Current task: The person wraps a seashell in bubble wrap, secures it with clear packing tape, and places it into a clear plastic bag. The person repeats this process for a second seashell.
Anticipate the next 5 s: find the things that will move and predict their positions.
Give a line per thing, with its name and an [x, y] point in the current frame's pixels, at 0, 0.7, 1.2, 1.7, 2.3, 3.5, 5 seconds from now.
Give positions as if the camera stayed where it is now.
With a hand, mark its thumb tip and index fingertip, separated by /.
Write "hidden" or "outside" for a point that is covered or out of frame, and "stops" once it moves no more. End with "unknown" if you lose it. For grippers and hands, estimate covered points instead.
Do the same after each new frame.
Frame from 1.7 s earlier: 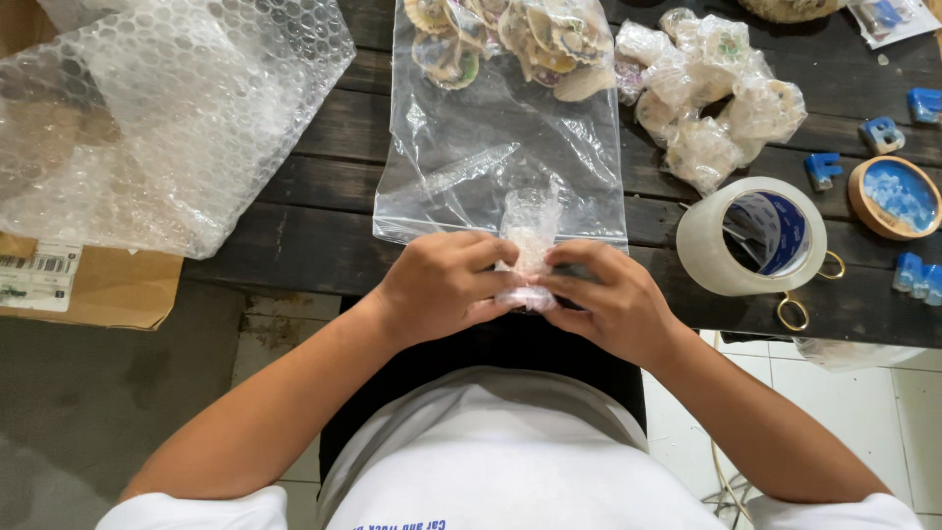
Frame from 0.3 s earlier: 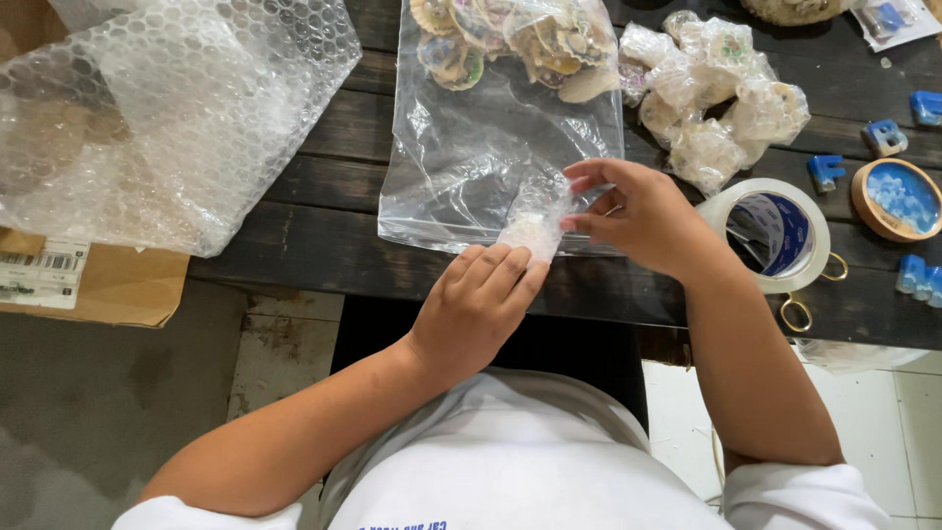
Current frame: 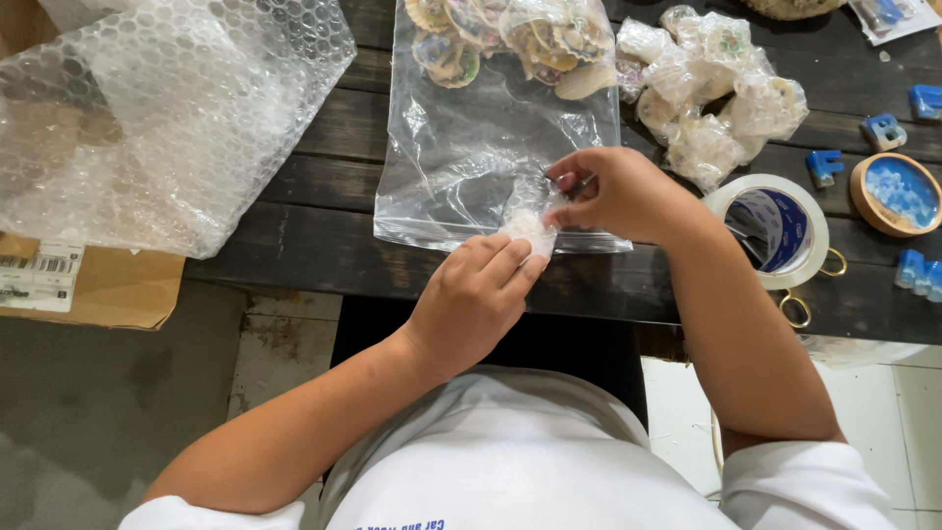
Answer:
white ribbed seashell: [527, 233] hidden hidden hidden hidden hidden [523, 182]
small piece of bubble wrap: [531, 218] [512, 222] [521, 232] [528, 245] [528, 246] [535, 171] [534, 181]
roll of clear packing tape: [762, 234] [762, 234] [762, 234] [762, 234] [762, 234] [581, 283] [541, 372]
left hand: [521, 277]/[539, 260] [528, 265]/[540, 260] [519, 252]/[534, 253] [517, 255]/[521, 242] [529, 250]/[529, 249] [515, 191]/[536, 170] [492, 367]/[478, 333]
right hand: [559, 226]/[553, 182] [530, 240]/[519, 229] [535, 256]/[525, 236] [535, 259]/[532, 231] [542, 252]/[545, 201] [568, 356]/[607, 305] [621, 361]/[586, 356]

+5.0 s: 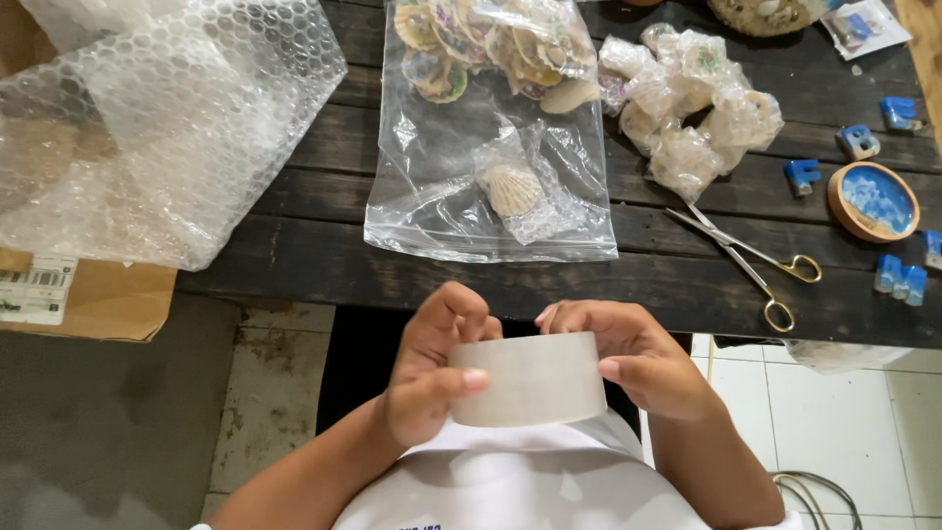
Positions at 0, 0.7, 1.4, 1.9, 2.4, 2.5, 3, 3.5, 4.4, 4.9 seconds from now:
roll of clear packing tape: [527, 378] [540, 377] [538, 352] [506, 400] [482, 398] [478, 401] [475, 407] [478, 406] [499, 401] [563, 380]
left hand: [480, 375]/[468, 341] [563, 381]/[524, 347] [507, 392]/[514, 358] [499, 380]/[492, 381] [480, 363]/[471, 381] [483, 362]/[459, 376] [485, 349]/[467, 364] [487, 341]/[469, 358] [481, 320]/[505, 354] [577, 450]/[574, 425]
right hand: [605, 366]/[573, 363] [583, 373]/[582, 385] [653, 370]/[640, 386] [549, 374]/[539, 401] [559, 389]/[540, 361] [553, 389]/[535, 377] [563, 385]/[554, 389] [543, 384]/[542, 365] [615, 410]/[596, 417] [642, 369]/[623, 359]

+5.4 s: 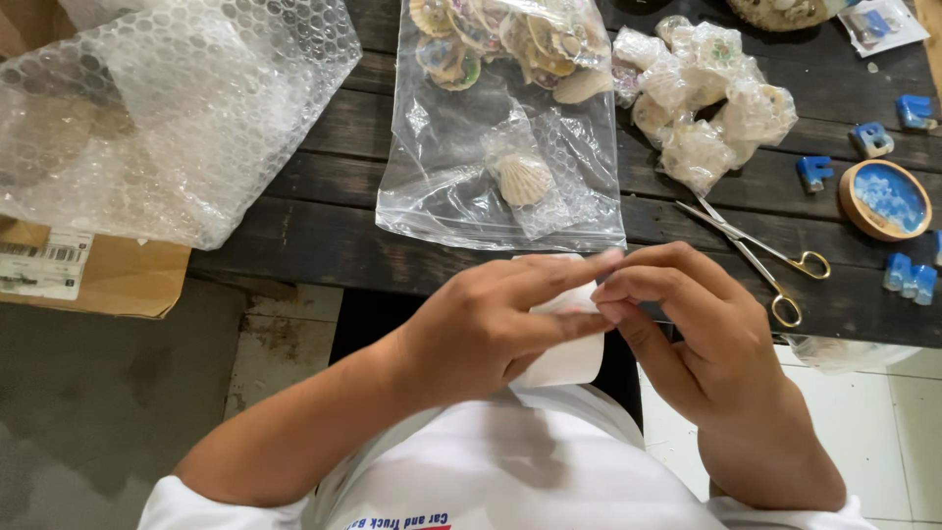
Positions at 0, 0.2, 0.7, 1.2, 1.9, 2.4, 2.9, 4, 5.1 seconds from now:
roll of clear packing tape: [556, 324] [555, 321] [553, 320] [554, 308] [554, 311] [556, 310] [554, 309] [559, 319] [775, 273]
gold-handled scissors: [752, 253] [752, 253] [757, 266] [775, 284] [692, 300] [689, 298] [686, 292] [718, 249] [672, 208]
cut strip of clear tape: hidden hidden hidden hidden hidden hidden [624, 238] [556, 210] [549, 263]
left hand: [579, 321]/[620, 317] [555, 297]/[613, 311] [579, 316]/[630, 269] [580, 293]/[630, 244] [586, 300]/[633, 251] [589, 305]/[637, 250] [586, 304]/[633, 227] [575, 342]/[564, 199] [483, 316]/[531, 311]
right hand: [622, 299]/[605, 294] [662, 276]/[663, 258] [783, 318]/[794, 285] [793, 348]/[800, 336] [753, 375]/[728, 283] [756, 367]/[734, 298] [772, 334]/[747, 302] [745, 301]/[754, 260] [811, 249]/[818, 239]

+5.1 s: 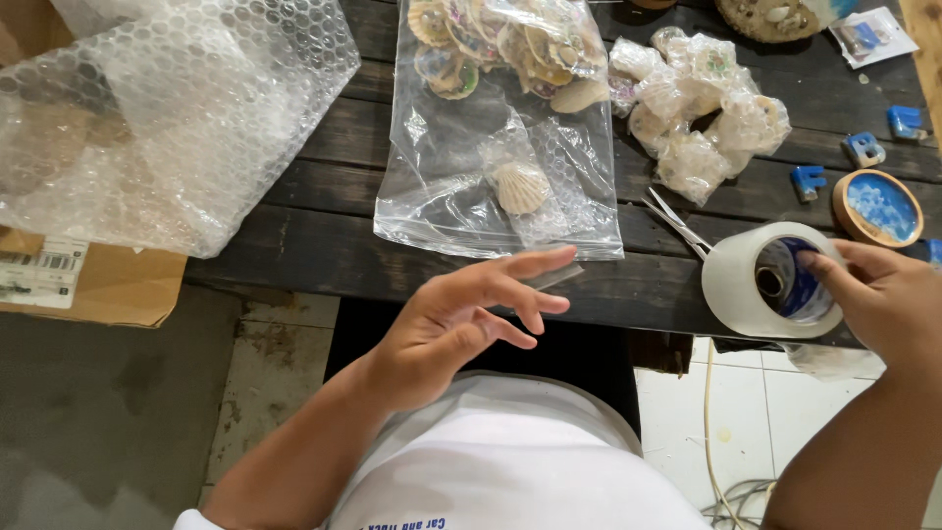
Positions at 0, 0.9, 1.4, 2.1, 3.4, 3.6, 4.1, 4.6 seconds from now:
white ribbed seashell: [521, 188] [521, 188] [518, 189] [533, 193] [551, 243] [546, 246] hidden hidden
small piece of bubble wrap: [530, 185] [530, 185] [528, 195] [545, 189] [553, 247] [549, 251] [545, 276] [561, 273]
cut strip of clear tape: [556, 275] [621, 273] [644, 95] [659, 99] [629, 109] [657, 114] [680, 164] [712, 181]
left hand: [492, 329]/[538, 323] [537, 354]/[562, 374] [523, 179]/[482, 155] [540, 203]/[513, 207] [567, 270]/[564, 236] [567, 261]/[559, 229] [565, 267]/[563, 231] [573, 290]/[563, 241]
right hand: [810, 258]/[816, 248] [670, 265]/[661, 281] [547, 174]/[650, 86] [564, 175]/[659, 92] [569, 228]/[627, 109] [562, 221]/[666, 111] [569, 259]/[692, 167] [574, 263]/[732, 190]

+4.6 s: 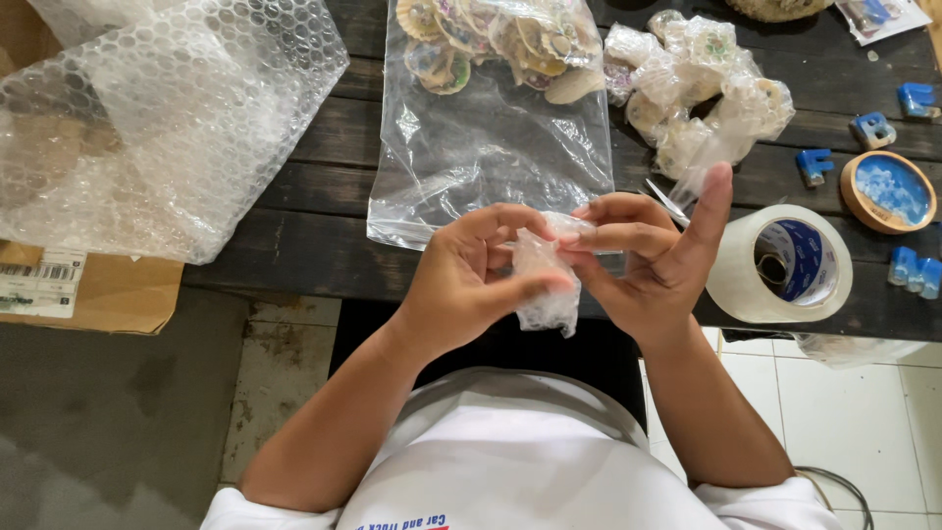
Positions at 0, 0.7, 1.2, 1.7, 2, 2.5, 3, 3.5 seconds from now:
small piece of bubble wrap: [548, 272] [549, 271] [554, 258] [556, 263] [556, 260] [554, 264] [536, 237] [533, 232]
cut strip of clear tape: [705, 171] [641, 289] [694, 161] [685, 146] [662, 149] [683, 160] [672, 189] [605, 280]
left hand: [563, 289]/[552, 238] [544, 239]/[533, 227] [547, 255]/[540, 246] [557, 312]/[551, 263] [551, 302]/[545, 267] [558, 294]/[557, 269] [535, 257]/[534, 230] [532, 250]/[530, 223]
right hand: [567, 258]/[725, 180] [575, 312]/[669, 273] [558, 288]/[707, 169] [560, 289]/[692, 156] [565, 291]/[672, 155] [589, 258]/[691, 173] [707, 203]/[677, 176] [635, 265]/[628, 251]

